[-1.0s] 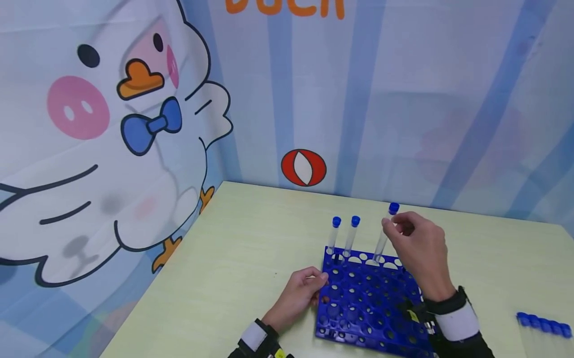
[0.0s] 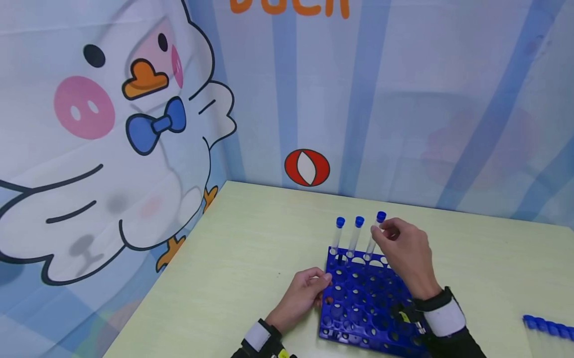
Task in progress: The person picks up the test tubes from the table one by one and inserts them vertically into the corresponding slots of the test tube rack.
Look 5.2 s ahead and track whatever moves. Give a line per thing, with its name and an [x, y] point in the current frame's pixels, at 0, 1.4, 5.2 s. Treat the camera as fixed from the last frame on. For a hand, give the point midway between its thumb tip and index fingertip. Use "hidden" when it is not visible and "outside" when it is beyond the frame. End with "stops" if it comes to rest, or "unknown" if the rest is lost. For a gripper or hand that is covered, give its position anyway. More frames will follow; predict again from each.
right hand: [368, 224] [365, 237] unknown

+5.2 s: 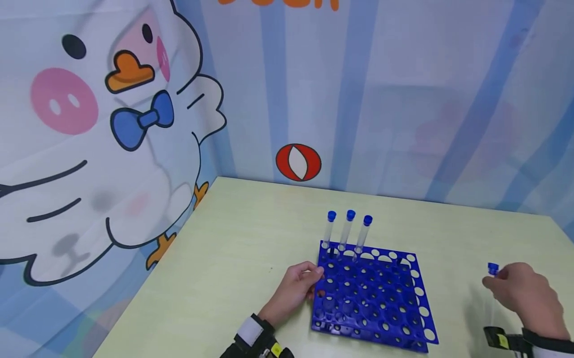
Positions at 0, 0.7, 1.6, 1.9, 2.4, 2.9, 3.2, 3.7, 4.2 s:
clear test tube with blue cap: hidden [476, 267] [430, 242] [410, 237] [390, 232] [383, 236] [380, 240] stops

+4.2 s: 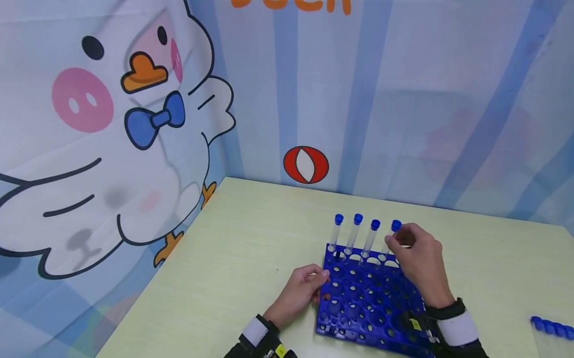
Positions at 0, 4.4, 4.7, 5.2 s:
clear test tube with blue cap: [543, 341] hidden [514, 317] [494, 291]

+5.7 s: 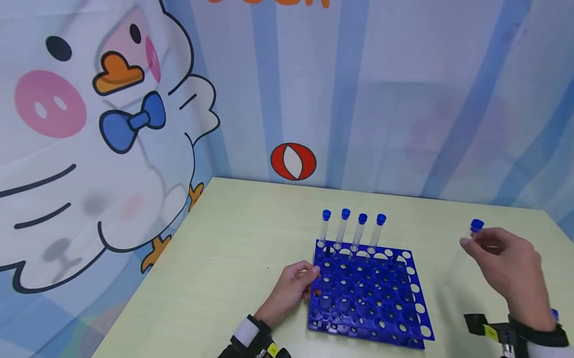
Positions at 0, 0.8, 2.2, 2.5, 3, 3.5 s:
clear test tube with blue cap: [462, 257] [436, 242] [398, 234] [396, 238] stops
right hand: [453, 234] [431, 223] [393, 220] [390, 223] [389, 229] [388, 230]

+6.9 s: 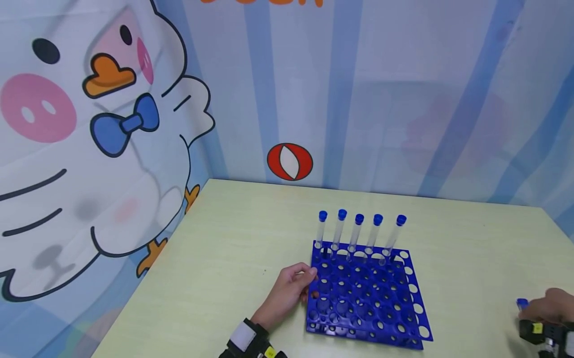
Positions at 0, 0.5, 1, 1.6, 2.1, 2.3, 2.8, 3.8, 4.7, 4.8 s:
clear test tube with blue cap: hidden hidden [522, 298] [499, 267] [476, 255] [467, 247] [448, 238] [415, 234] [407, 241] [407, 241]

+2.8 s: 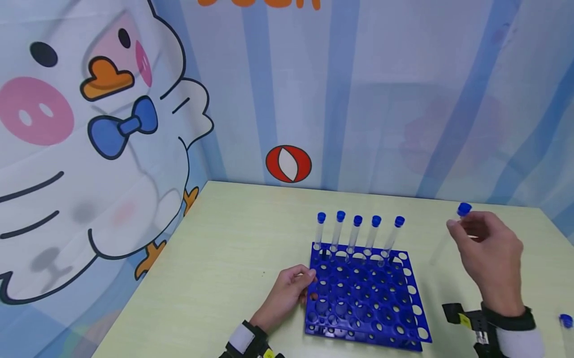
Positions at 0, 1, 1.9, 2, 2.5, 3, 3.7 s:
clear test tube with blue cap: [447, 239] [413, 235] [406, 242] stops
right hand: [442, 217] [410, 218] [400, 228] stops

